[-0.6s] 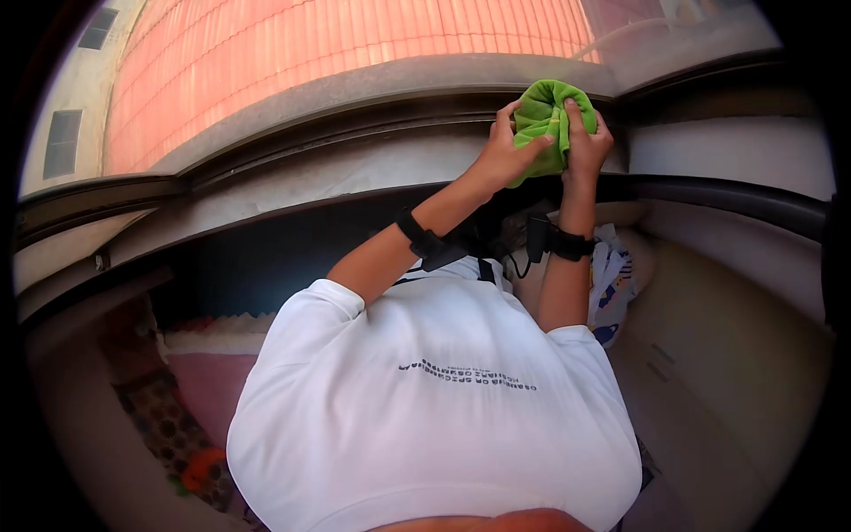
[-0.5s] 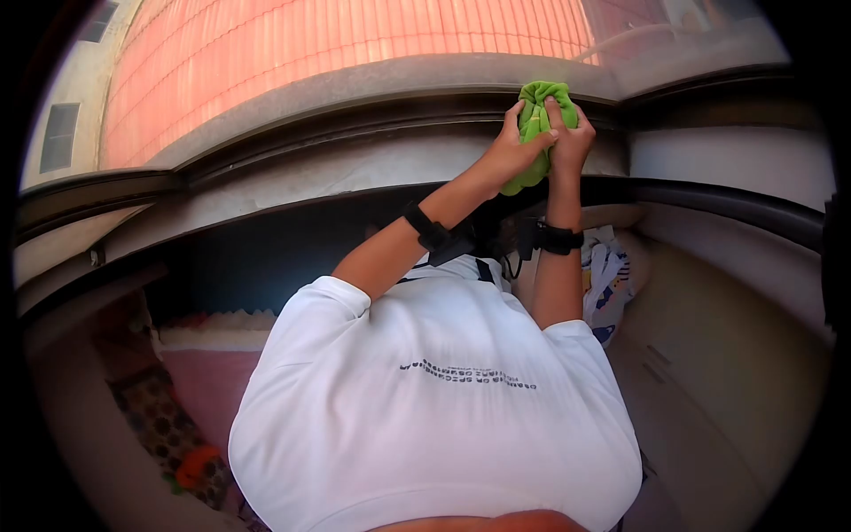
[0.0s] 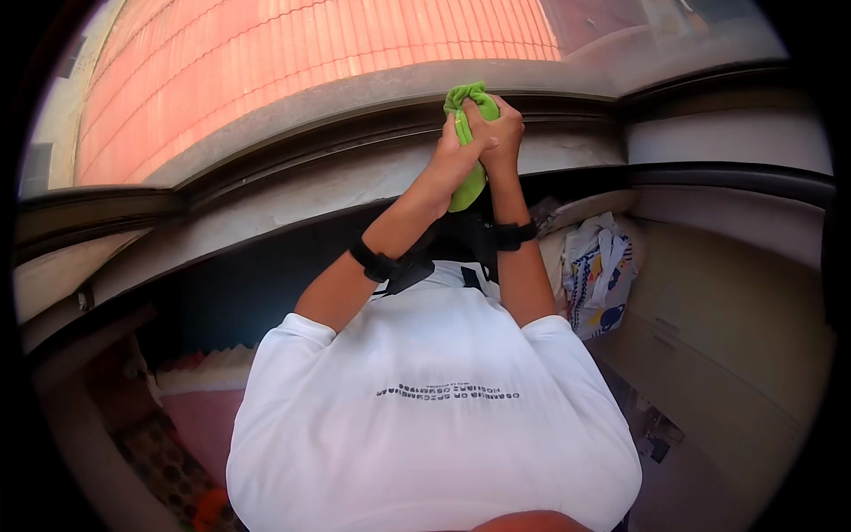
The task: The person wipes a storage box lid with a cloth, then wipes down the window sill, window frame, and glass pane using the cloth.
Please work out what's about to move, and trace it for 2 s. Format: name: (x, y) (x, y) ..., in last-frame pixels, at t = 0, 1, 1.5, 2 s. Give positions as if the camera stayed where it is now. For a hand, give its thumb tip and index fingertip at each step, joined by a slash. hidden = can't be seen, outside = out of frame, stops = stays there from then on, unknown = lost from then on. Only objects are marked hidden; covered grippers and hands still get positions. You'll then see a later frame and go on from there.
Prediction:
green cleaning cloth: (468, 133) (343, 151) (221, 212) (227, 197)
left hand: (495, 132)/(474, 106) (319, 148)/(321, 129) (212, 199)/(220, 177) (193, 200)/(204, 185)
right hand: (464, 95)/(472, 94) (310, 126)/(329, 117) (213, 186)/(221, 168) (193, 195)/(198, 177)

